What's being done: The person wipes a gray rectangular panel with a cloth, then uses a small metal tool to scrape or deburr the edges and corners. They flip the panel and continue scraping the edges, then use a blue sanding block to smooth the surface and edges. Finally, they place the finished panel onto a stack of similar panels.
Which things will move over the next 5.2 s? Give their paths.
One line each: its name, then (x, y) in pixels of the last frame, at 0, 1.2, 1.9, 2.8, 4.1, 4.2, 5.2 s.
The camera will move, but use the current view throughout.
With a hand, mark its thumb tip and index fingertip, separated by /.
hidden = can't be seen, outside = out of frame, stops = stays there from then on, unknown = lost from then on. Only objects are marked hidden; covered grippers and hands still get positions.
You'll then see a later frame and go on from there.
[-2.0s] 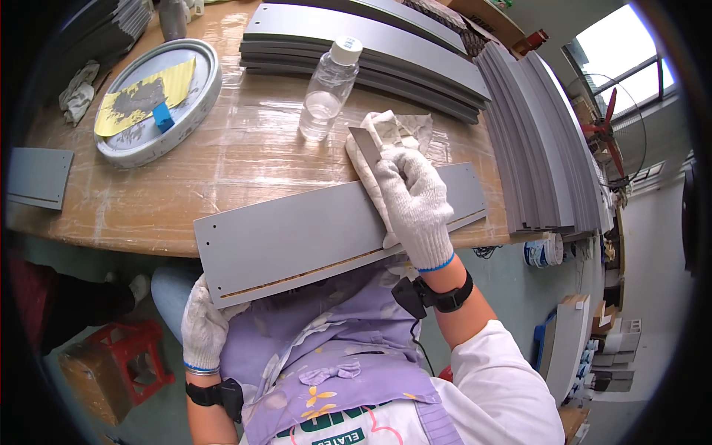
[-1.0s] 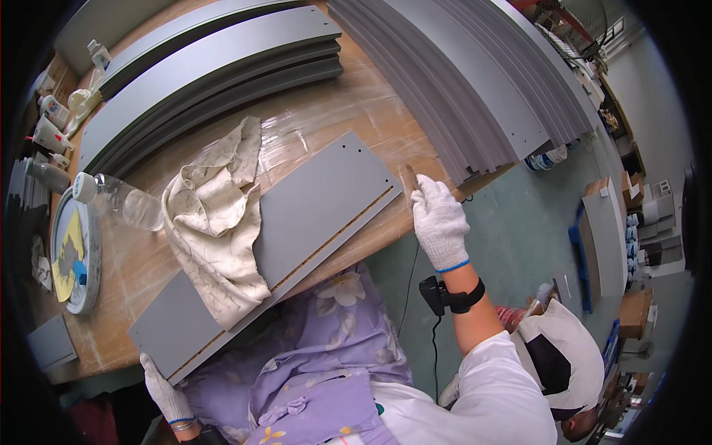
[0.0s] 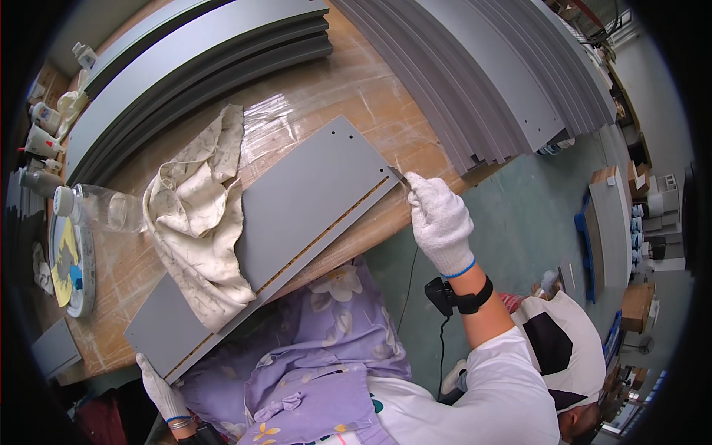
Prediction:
gray grooved panel: (265, 236) (264, 235) (270, 240) (269, 244) (262, 257) (262, 257) (250, 251)
small metal blade: (400, 179) (414, 166) (339, 186) (394, 82) (347, 181) (344, 175) (370, 140)
left hand: (136, 354)/(155, 356) (138, 354)/(156, 355) (138, 353)/(158, 352) (138, 355)/(153, 355) (307, 297)/(307, 246) (307, 297)/(306, 246) (312, 283)/(308, 240)
right hand: (415, 206)/(407, 177) (417, 191)/(417, 172) (338, 202)/(330, 208) (404, 91)/(397, 93) (367, 159)/(353, 157) (365, 157)/(352, 155) (383, 155)/(373, 143)

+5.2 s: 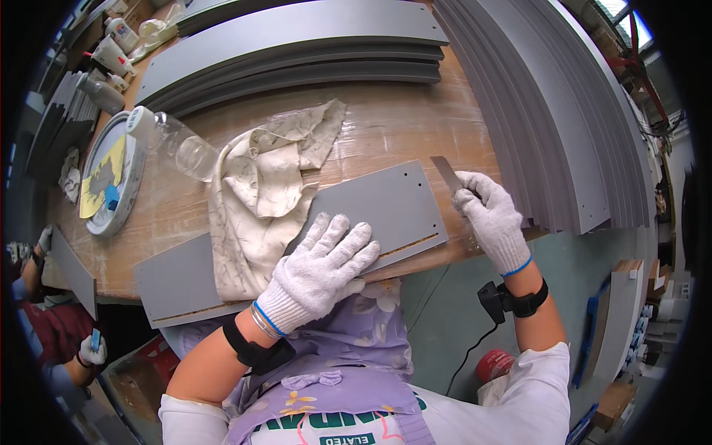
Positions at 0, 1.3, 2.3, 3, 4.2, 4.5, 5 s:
gray grooved panel: (298, 236) (274, 241) (302, 229) (295, 241) stops
stained white cloth: (264, 195) (404, 225) (311, 191) (404, 192) (398, 194) (398, 195) (407, 236)
small metal blade: (447, 175) (306, 161) stops
clear plastic bottle with white cap: (175, 145) (175, 145) (175, 145) (181, 138) (172, 231) (156, 247) (142, 151)
left hand: (359, 286)/(373, 247) (163, 309)/(161, 287) (169, 302)/(163, 280) (214, 158)/(181, 112) (177, 235)/(200, 202) (162, 251)/(182, 219) (173, 160)/(147, 133)
right hand: (459, 194)/(453, 181) (380, 175)/(413, 154) (302, 202)/(309, 157) (412, 210)/(400, 169) (412, 213)/(398, 172) (412, 213)/(400, 172) (403, 207)/(412, 172)

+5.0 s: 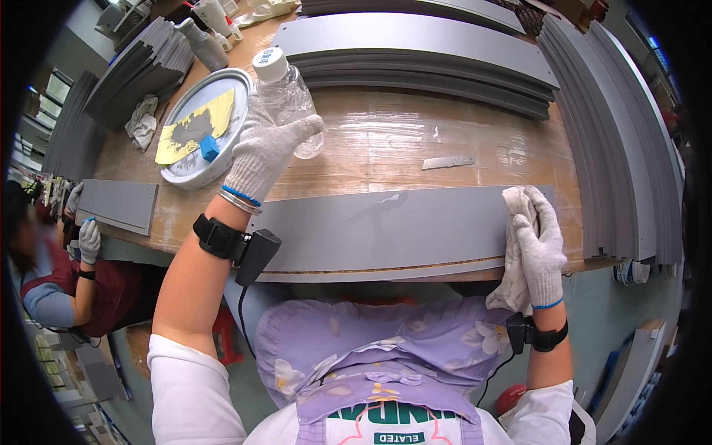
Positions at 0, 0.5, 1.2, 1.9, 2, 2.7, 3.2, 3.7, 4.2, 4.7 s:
gray grooved panel: (403, 230) (418, 227) (399, 230) (414, 230) (407, 225) (401, 220) (411, 226) (417, 229) (431, 220) (421, 223)
stained white cloth: (514, 245) (366, 221) (397, 229) (344, 232) (325, 237) (330, 248) (354, 238) (389, 253) (458, 240) (520, 226)
left hand: (314, 125)/(282, 90) (278, 249)/(264, 222) (275, 272)/(261, 251) (282, 272)/(265, 252) (284, 275)/(262, 257) (287, 286)/(265, 267) (278, 281)/(259, 264) (275, 277)/(257, 261) (283, 285)/(258, 263) (357, 276)/(341, 230)
right hand: (519, 219)/(528, 191) (323, 225)/(333, 184) (384, 213)/(390, 199) (307, 236)/(303, 230) (284, 241)/(278, 227) (327, 253)/(315, 232) (302, 241)/(300, 220) (326, 251)/(321, 238) (399, 228)/(407, 216) (491, 194)/(501, 183)

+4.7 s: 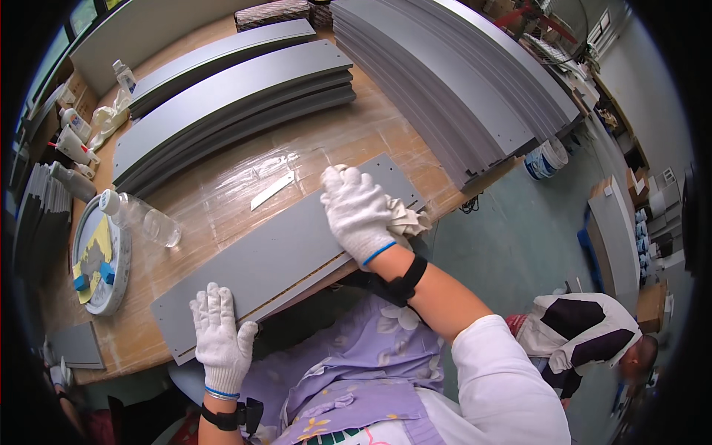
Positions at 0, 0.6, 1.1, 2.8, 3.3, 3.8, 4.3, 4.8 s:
gray grooved panel: (291, 250) (292, 248) (288, 248) (278, 227) (275, 246) (278, 266) (284, 258) (279, 265)
stained white cloth: (378, 204) (448, 219) (412, 235) (409, 153) (457, 166) (232, 167) stops
left hand: (252, 322)/(221, 291) (157, 343)/(130, 331) (223, 334)/(186, 303) (164, 336)/(151, 329) (184, 358)/(168, 334) (216, 371)/(188, 348) (197, 365)/(211, 338) (223, 339)/(249, 332)
right hand: (330, 193)/(335, 178) (453, 175)/(455, 167) (406, 199)/(408, 184) (408, 98)/(407, 91) (475, 104)/(458, 98) (270, 206)/(258, 152) (320, 293)/(284, 282) (169, 293)/(161, 268)

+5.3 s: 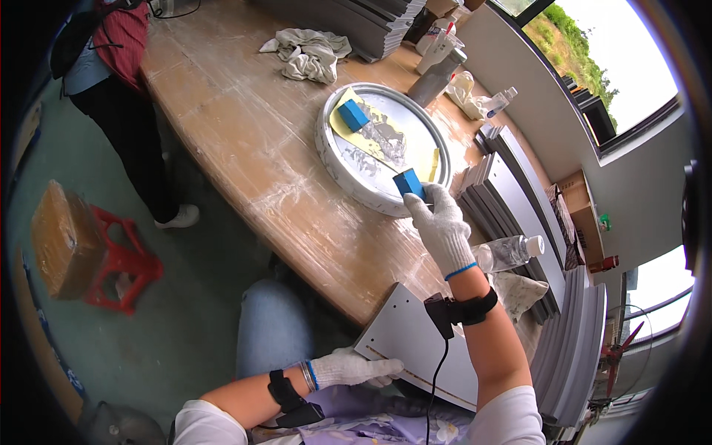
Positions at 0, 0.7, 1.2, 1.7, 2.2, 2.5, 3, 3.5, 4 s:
gray grooved panel: (434, 350) (440, 357) (441, 373) (440, 369) (434, 355) (434, 354) (439, 361) (438, 354) (438, 364)
blue sanding block: (408, 185) (417, 283) (377, 316) (382, 306) (353, 357) (353, 359) (402, 284) (420, 265) (393, 297)
right hand: (409, 199)/(421, 197) (425, 292)/(425, 255) (395, 319)/(379, 281) (391, 320)/(372, 283) (379, 358)/(342, 325) (378, 353)/(348, 322) (423, 282)/(402, 251) (431, 269)/(420, 238) (404, 312)/(380, 277)

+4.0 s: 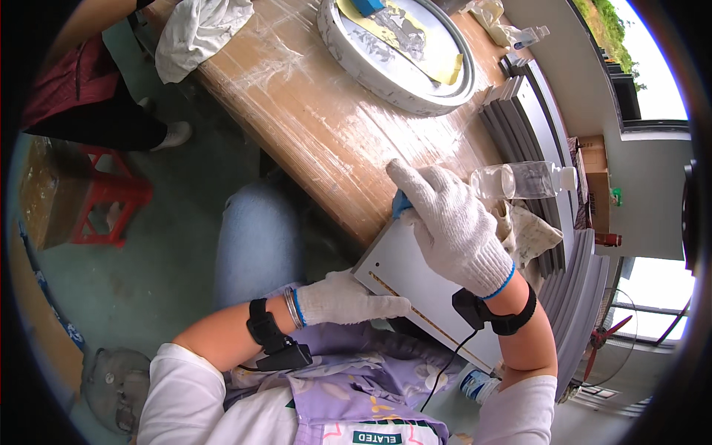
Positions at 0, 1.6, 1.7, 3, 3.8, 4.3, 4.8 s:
gray grooved panel: (443, 300) (440, 295) (439, 296) (438, 309) (431, 306) (426, 302) (417, 295)
blue sanding block: (403, 204) (468, 254) (474, 262) (501, 310) (514, 333) (516, 332) (509, 334)
left hand: (404, 310)/(398, 298) (379, 298)/(391, 301) (378, 298)/(390, 301) (365, 274)/(371, 280) (361, 265)/(362, 266) (364, 260)/(361, 257) (355, 249)/(350, 247)
right hand: (414, 227)/(388, 177) (467, 254)/(474, 225) (476, 263)/(482, 236) (503, 313)/(512, 296) (517, 333)/(521, 324) (519, 335)/(522, 325) (509, 340)/(518, 328)

